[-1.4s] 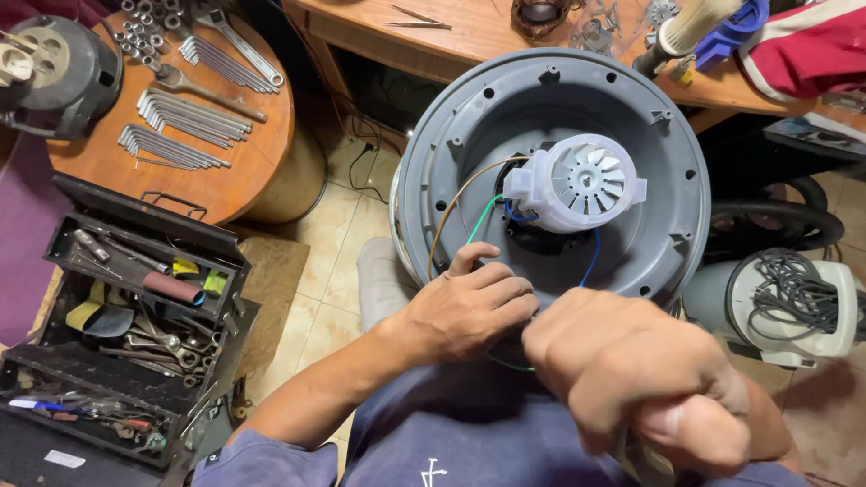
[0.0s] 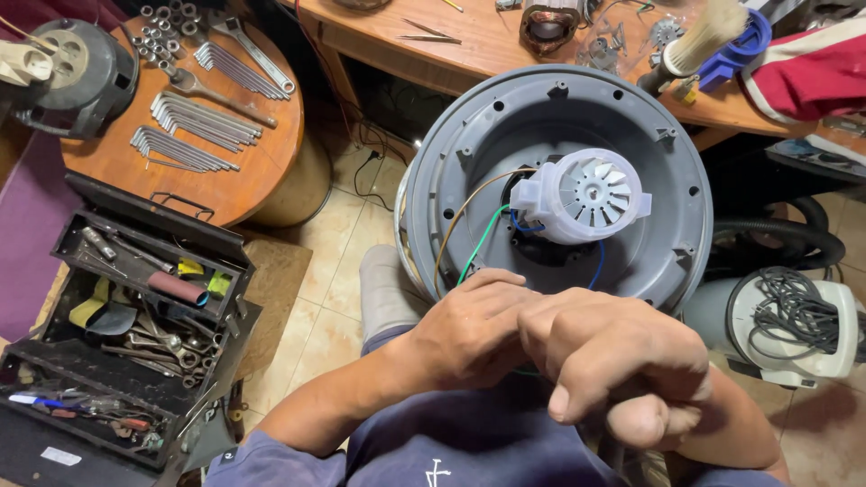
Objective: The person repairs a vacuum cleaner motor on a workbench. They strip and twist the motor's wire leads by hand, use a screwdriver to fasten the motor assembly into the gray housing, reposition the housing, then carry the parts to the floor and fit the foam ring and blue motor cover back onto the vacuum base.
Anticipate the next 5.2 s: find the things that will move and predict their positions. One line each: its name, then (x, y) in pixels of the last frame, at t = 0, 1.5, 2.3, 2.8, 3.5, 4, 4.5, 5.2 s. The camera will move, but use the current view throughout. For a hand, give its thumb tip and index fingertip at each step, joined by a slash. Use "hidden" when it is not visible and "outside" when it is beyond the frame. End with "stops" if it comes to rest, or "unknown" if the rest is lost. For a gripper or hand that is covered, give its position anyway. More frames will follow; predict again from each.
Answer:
screwdriver with amber handle: hidden hidden (443, 187) (449, 188) (461, 176) (464, 177) (452, 201) (434, 185)
left hand: (539, 347)/(542, 318) (521, 322)/(543, 300) (454, 224)/(460, 201) (448, 224)/(454, 197) (458, 223)/(469, 192) (459, 225)/(474, 195) (457, 225)/(458, 201) (449, 224)/(444, 214)
right hand: (642, 422)/(575, 405) outside/(665, 438) (454, 189)/(461, 148) (435, 205)/(421, 160) (453, 192)/(437, 143) (447, 196)/(441, 142) (455, 211)/(415, 172) (393, 202)/(392, 171)

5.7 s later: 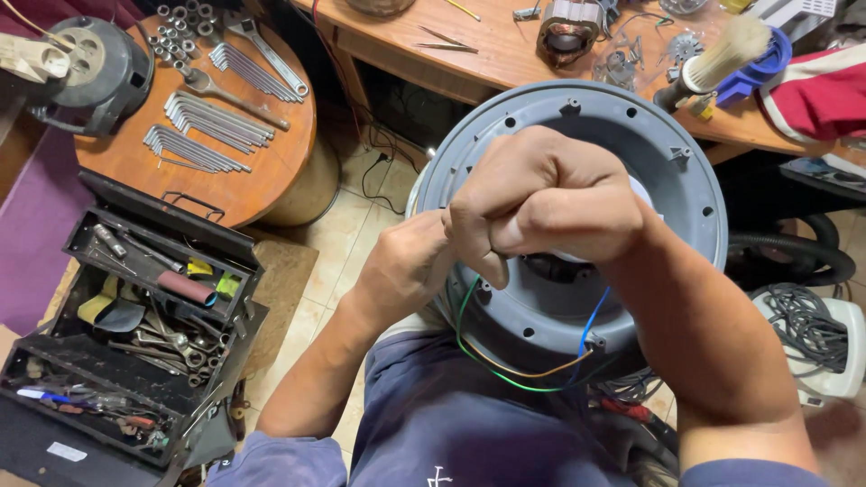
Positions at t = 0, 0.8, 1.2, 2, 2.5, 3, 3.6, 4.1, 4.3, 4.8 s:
left hand: (458, 247)/(470, 228) (457, 248)/(464, 241) (458, 239)/(468, 227) (465, 241)/(472, 206) (456, 241)/(464, 232) (468, 231)/(473, 214) (460, 229)/(467, 219) (468, 226)/(470, 219) (462, 237)/(463, 227) (476, 222)/(474, 206)
right hand: (519, 249)/(505, 276) (475, 215)/(511, 251) (435, 221)/(457, 157) (479, 218)/(457, 185) (478, 195)/(451, 219) (484, 177)/(444, 181) (483, 175)/(446, 196) (486, 181)/(453, 184) (460, 213)/(458, 251) (477, 140)/(478, 200)

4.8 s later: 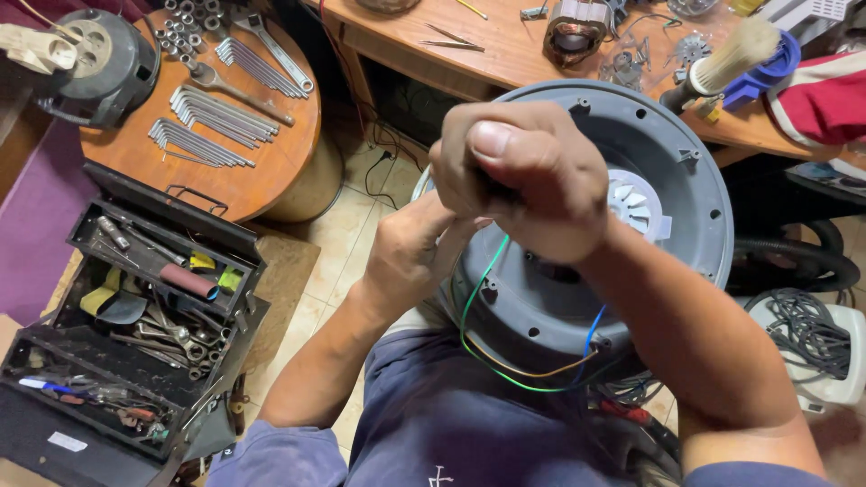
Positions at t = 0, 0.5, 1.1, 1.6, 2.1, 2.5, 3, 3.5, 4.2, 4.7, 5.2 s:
screwdriver with amber handle: hidden hidden (497, 185) (487, 193) (478, 199) (506, 190) (611, 24) (589, 29) (590, 34) (587, 41) (589, 49)
left hand: (485, 221)/(483, 206) (479, 222)/(482, 213) (464, 235)/(475, 221) (475, 230)/(477, 214) (464, 231)/(469, 214) (486, 223)/(484, 211) (552, 112)/(561, 85) (538, 118)/(547, 90) (537, 119)/(551, 88) (541, 123)/(544, 93) (546, 125)/(553, 98)
right hand: (492, 139)/(489, 201) (487, 143)/(475, 197) (448, 214)/(458, 149) (458, 206)/(436, 169) (466, 231)/(423, 157) (488, 219)/(459, 136) (593, 34)/outside (560, 49)/outside (544, 51)/outside (544, 47)/outside (551, 55)/outside

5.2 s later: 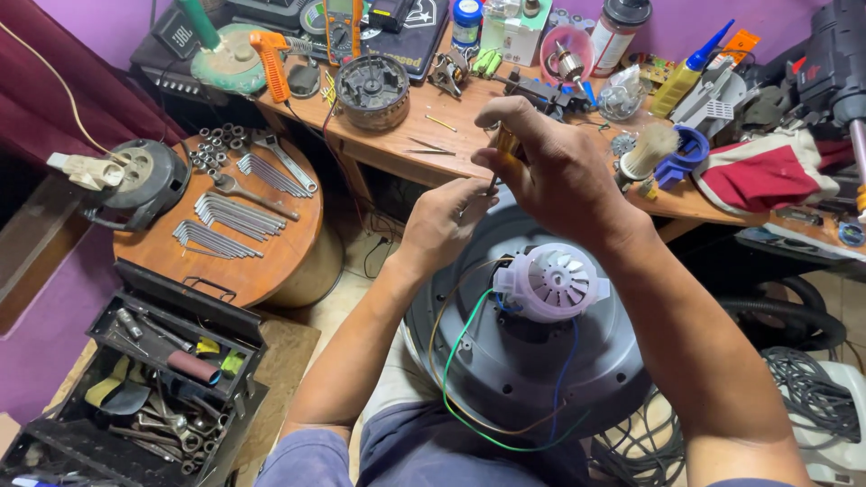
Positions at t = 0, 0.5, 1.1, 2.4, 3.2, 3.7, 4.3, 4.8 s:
screwdriver with amber handle: (502, 152) (494, 166) (490, 158) (482, 141) (488, 166) (478, 159) (488, 145) (499, 166)
right hand: (477, 156)/(490, 119) (485, 121)/(480, 96) (495, 117)/(479, 142) (483, 73)/(476, 85) (509, 106)/(483, 128) (477, 103)/(471, 107) (490, 94)/(474, 101) (500, 118)/(483, 129)

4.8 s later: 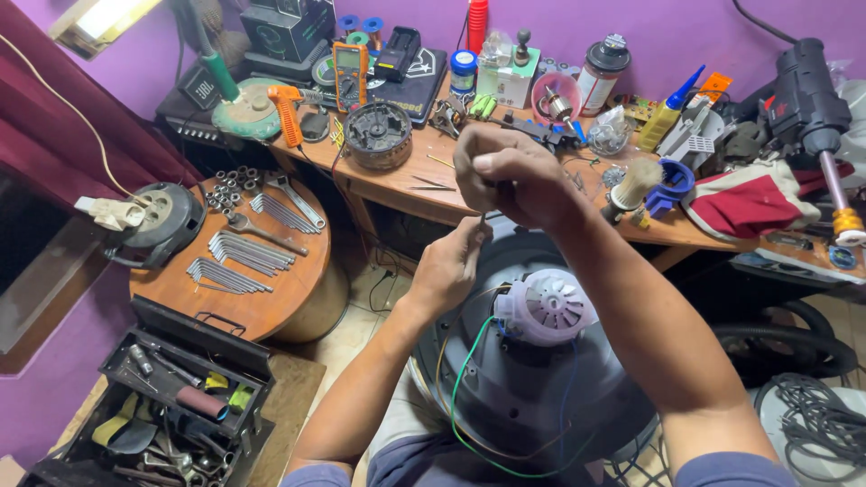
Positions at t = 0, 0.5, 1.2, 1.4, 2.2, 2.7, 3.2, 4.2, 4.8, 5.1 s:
screwdriver with amber handle: (486, 203) (484, 202) (470, 203) (473, 214) (472, 208) (489, 182) (604, 160) (561, 177) (600, 181) (610, 181)
left hand: (480, 236)/(484, 225) (478, 230)/(488, 209) (481, 224)/(463, 235) (479, 224)/(468, 230) (482, 231)/(482, 213) (483, 227)/(487, 214) (527, 219)/(539, 194) (466, 243)/(475, 227) (563, 221)/(571, 191) (577, 218)/(575, 211)
right hand: (484, 160)/(469, 170) (474, 156)/(470, 172) (466, 202)/(455, 192) (448, 180)/(476, 167) (475, 215)/(451, 200) (461, 174)/(495, 153) (608, 126)/(620, 129) (574, 148)/(594, 153) (603, 146)/(627, 156) (599, 160)/(625, 160)

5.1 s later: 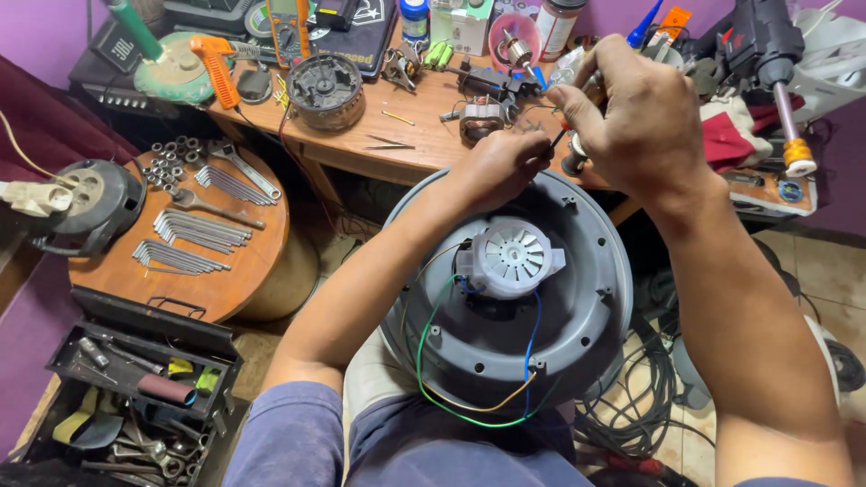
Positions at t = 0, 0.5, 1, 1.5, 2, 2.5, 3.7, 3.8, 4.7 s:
screwdriver with amber handle: (574, 114) (571, 103) (565, 105) (564, 105) (569, 108) (557, 127) (564, 83) (565, 83) (573, 99)
left hand: (546, 162)/(544, 154) (540, 163)/(546, 147) (538, 164)/(540, 152) (542, 163)/(535, 152) (539, 162)/(544, 147) (542, 166)/(535, 155) (535, 138)/(547, 152) (541, 149)/(549, 138) (546, 150)/(552, 141)
right hand: (562, 91)/(589, 89) (543, 88)/(582, 82) (536, 97)/(572, 88) (544, 106)/(560, 79) (543, 87)/(576, 68) (574, 74)/(552, 99) (599, 16)/(565, 88) (604, 20)/(568, 93) (609, 27)/(592, 61)

